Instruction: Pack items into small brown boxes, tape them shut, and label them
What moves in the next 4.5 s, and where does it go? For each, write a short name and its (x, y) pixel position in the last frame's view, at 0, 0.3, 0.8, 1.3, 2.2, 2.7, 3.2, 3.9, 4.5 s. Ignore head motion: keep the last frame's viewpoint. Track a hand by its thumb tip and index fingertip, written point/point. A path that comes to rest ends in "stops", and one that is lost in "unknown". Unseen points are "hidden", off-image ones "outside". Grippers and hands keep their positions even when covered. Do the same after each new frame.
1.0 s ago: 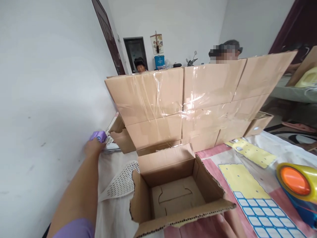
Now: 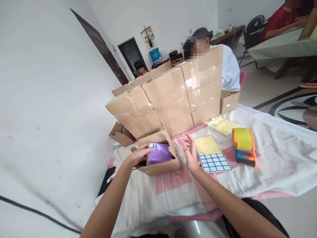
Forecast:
small brown cardboard box: (158, 157) (158, 157) (157, 157) (160, 165) (161, 170) stops
left hand: (155, 147)/(155, 145) (158, 155)/(156, 156) (136, 166)/(134, 159) (139, 169)/(134, 168) (149, 173)/(151, 164) (159, 173)/(158, 164) (160, 172)/(160, 165) stops
right hand: (185, 148)/(187, 136) (185, 147)/(187, 136) (174, 152)/(168, 148) (176, 152)/(175, 141) (174, 154)/(170, 154) stops

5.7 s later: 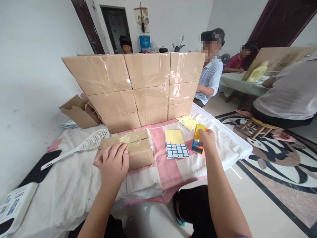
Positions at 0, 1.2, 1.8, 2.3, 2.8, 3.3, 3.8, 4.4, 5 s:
small brown cardboard box: (128, 150) (120, 154) stops
orange and blue tape dispenser with yellow roll: (200, 138) hidden (157, 147) (159, 146) (160, 146) (163, 145) (166, 141) (167, 138) (168, 135)
left hand: (125, 151)/(127, 145) (157, 162)/(157, 157) (156, 161)/(158, 162) (160, 163)/(160, 162) (160, 163)/(161, 163) (158, 163)/(158, 163) (152, 160)/(157, 155) (163, 156)/(155, 157) (162, 157)/(154, 158)

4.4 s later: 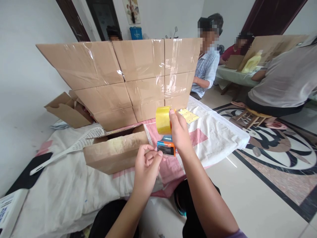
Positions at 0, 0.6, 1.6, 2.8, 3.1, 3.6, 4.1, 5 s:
orange and blue tape dispenser with yellow roll: (165, 130) (166, 127) (172, 126) (193, 128) (197, 133) (159, 175) (156, 173) (179, 134)
strip of clear tape: hidden (162, 147) (167, 161) hidden hidden hidden hidden (172, 165)
left hand: (162, 150)/(154, 152) (162, 150)/(153, 152) (169, 169)/(163, 173) (184, 171)/(181, 175) (187, 179)/(182, 188) (150, 186)/(135, 144) (152, 185)/(144, 144) (169, 170)/(165, 173)
right hand: (171, 109)/(170, 121) (174, 109)/(169, 120) (185, 108)/(177, 114) (201, 121)/(193, 124) (209, 124)/(194, 124) (170, 169)/(159, 164) (155, 181)/(149, 154) (176, 133)/(177, 130)

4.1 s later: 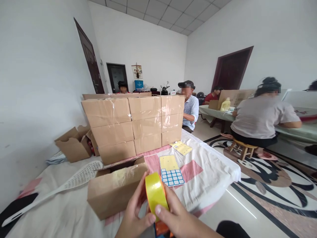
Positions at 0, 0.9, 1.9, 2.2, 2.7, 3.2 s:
orange and blue tape dispenser with yellow roll: (158, 202) (175, 164) (175, 178) (181, 166) (183, 169) (183, 168)
strip of clear tape: hidden (171, 196) (176, 207) (179, 203) (175, 204) (179, 202)
left hand: (154, 214)/(146, 174) (168, 203)/(164, 209) (174, 208)/(176, 215) (175, 207)/(176, 211) (172, 204)/(170, 217) (178, 205)/(176, 218)
right hand: (157, 205)/(151, 183) (172, 162)/(173, 160) (182, 157)/(174, 163) (180, 165)/(179, 162) (187, 164)/(183, 163) (185, 160)/(182, 160)

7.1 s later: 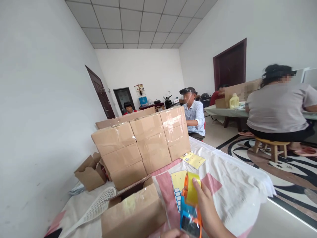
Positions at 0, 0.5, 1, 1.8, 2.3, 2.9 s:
small brown cardboard box: (134, 213) (134, 213) (134, 213) (134, 213) (134, 213) (128, 219)
orange and blue tape dispenser with yellow roll: (191, 202) (189, 193) (213, 175) (197, 179) stops
strip of clear tape: hidden hidden hidden (152, 215) (136, 209) (121, 210)
right hand: (192, 178)/(189, 180) (191, 171)/(189, 174) (212, 162)/(210, 164) (166, 199)/(167, 196) (142, 209)/(147, 216) (129, 209)/(133, 211)

